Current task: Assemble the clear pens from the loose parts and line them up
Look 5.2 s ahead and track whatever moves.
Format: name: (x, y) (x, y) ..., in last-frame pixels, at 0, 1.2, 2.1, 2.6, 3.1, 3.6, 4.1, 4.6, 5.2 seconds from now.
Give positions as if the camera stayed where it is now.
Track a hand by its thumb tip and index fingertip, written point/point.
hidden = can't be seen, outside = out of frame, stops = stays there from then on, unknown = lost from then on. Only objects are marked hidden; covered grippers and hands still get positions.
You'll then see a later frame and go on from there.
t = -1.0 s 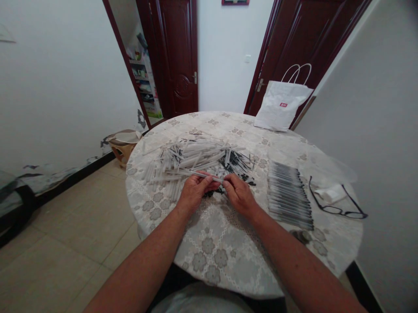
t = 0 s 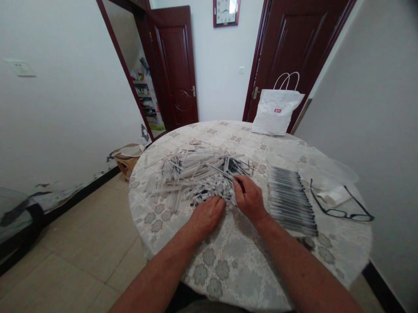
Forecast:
clear pen: (224, 173) (206, 185) (206, 186) (235, 196) (289, 224) (290, 228) (290, 229) hidden hidden
clear pen cap: hidden (193, 181) (194, 181) (225, 195) (277, 221) (277, 225) hidden hidden hidden
left hand: (223, 209)/(225, 208) (193, 180)/(195, 175) (195, 179)/(196, 176) (204, 183)/(209, 184) (205, 183)/(209, 185) (205, 184)/(209, 185) (213, 179)/(214, 184) (184, 173)/(187, 172) (188, 186)/(194, 178)
right hand: (236, 183)/(232, 178) (222, 195)/(219, 192) (219, 193)/(218, 197) (253, 201)/(251, 202) (307, 230)/(302, 231) (301, 229)/(296, 230) (293, 205)/(286, 203) (232, 185)/(235, 182) (238, 182)/(237, 182)

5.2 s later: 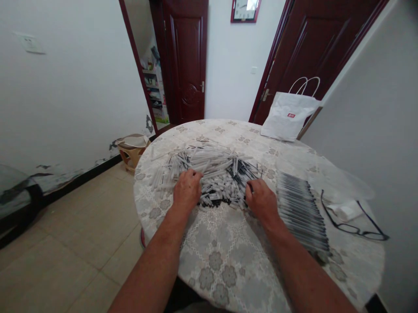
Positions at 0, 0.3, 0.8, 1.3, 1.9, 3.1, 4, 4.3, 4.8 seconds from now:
clear pen: hidden hidden (200, 176) (193, 179) (181, 186) (197, 175) (214, 193) (202, 186) (193, 183)
thin pen refill: (249, 184) (250, 178) (252, 178) (253, 178) (246, 185) (229, 182) hidden hidden hidden
left hand: (196, 184)/(203, 176) (195, 183)/(200, 180) (203, 179)/(205, 176) (193, 170)/(191, 167) (190, 172)/(191, 170) (207, 178)/(204, 174) (228, 207)/(225, 206) (213, 190)/(211, 189) (207, 183)/(204, 183)
right hand: (249, 185)/(247, 185) (255, 183)/(252, 182) (260, 183)/(258, 182) (260, 184)/(258, 184) (257, 186)/(257, 186) (251, 185)/(249, 185) (227, 212)/(237, 213) (240, 193)/(240, 193) (228, 206)/(225, 206)

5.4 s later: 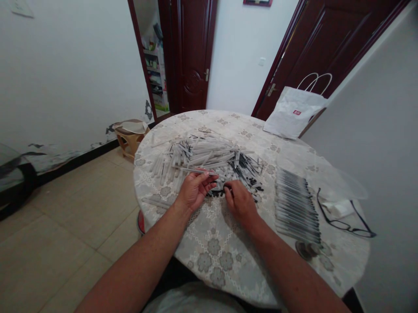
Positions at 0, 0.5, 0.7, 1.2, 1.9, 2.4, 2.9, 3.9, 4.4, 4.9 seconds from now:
clear pen: (197, 171) (202, 174) (202, 174) (203, 175) (206, 176) (207, 177) (207, 178) (206, 178) (214, 178) (247, 164)
small pen tip: (225, 186) (232, 180) (231, 180) (227, 183) (227, 185) hidden hidden hidden hidden hidden
left hand: (211, 174)/(207, 173) (218, 178)/(214, 176) (218, 178)/(214, 176) (221, 181)/(218, 179) (222, 182)/(220, 181) (226, 185)/(223, 184) (226, 185)/(223, 185) (226, 186)/(224, 186) (228, 187)/(224, 187) (227, 195)/(228, 193)
right hand: (226, 189)/(224, 188) (236, 182)/(234, 179) (234, 183)/(233, 181) (229, 186)/(229, 184) (230, 188)/(229, 185) (235, 185)/(231, 192) (234, 187)/(230, 192) (231, 189)/(229, 192) (231, 188)/(230, 195) (258, 176)/(257, 175)

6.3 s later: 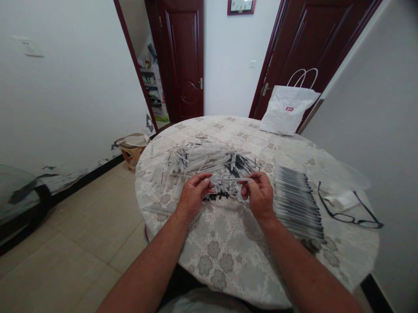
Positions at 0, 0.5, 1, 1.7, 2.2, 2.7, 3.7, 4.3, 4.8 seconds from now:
clear pen: (230, 179) (213, 183) (214, 186) (239, 195) (294, 227) (301, 234) hidden hidden hidden
clear pen barrel: (159, 211) (159, 211) (159, 211) (159, 211) (159, 211) (159, 211) (177, 214) (205, 177) (203, 174)
thin pen refill: hidden hidden hidden hidden hidden hidden hidden (233, 175) (250, 171)
clear pen cap: (210, 179) (201, 177) (204, 179) (230, 191) (282, 224) hidden hidden hidden hidden
left hand: (210, 180)/(211, 175) (200, 173)/(201, 171) (201, 174)/(202, 171) (206, 176)/(212, 174) (199, 174)/(199, 171) unknown
right hand: (248, 179)/(249, 179) (225, 195)/(220, 188) (223, 191)/(221, 194) (255, 202)/(253, 204) (311, 228)/(304, 227) (311, 226)/(305, 225) (241, 194)/(240, 194) (235, 180)/(237, 181) (258, 171)/(254, 172)

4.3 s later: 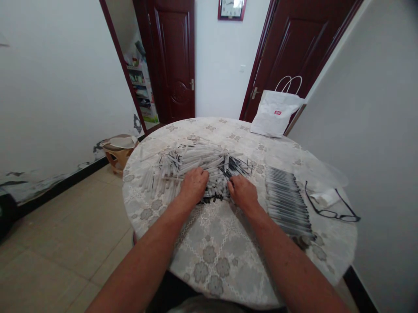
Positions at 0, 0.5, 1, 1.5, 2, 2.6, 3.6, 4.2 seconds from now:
clear pen barrel: (199, 180) (197, 177) (198, 173) (202, 172) (207, 180) (195, 173) (202, 171) (203, 173)
thin pen refill: (227, 177) (244, 173) (244, 174) (241, 176) (222, 186) hidden hidden hidden
left hand: (206, 178)/(206, 180) (206, 179)/(208, 176) (205, 176)/(207, 173) (207, 178)/(210, 174) (215, 184)/(213, 175) (200, 167)/(198, 170) (206, 171)/(205, 170) (208, 173)/(207, 171)
right hand: (229, 182)/(231, 183) (252, 173)/(248, 174) (257, 172)/(252, 178) (253, 173)/(250, 180) (234, 188)/(233, 195) (216, 196)/(216, 198) (231, 181)/(232, 180) (230, 181)/(231, 180)

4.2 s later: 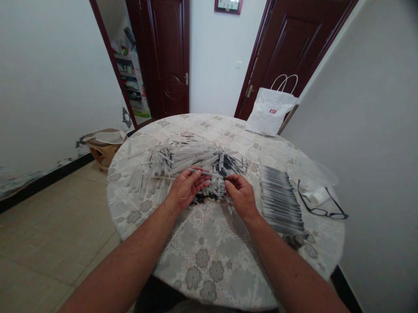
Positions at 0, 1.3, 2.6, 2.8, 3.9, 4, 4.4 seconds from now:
right hand: (226, 181)/(226, 180) (228, 182)/(226, 182) (226, 184)/(223, 181) (225, 184)/(223, 181) (228, 182)/(227, 196) (228, 181)/(227, 196) (227, 183)/(226, 190)

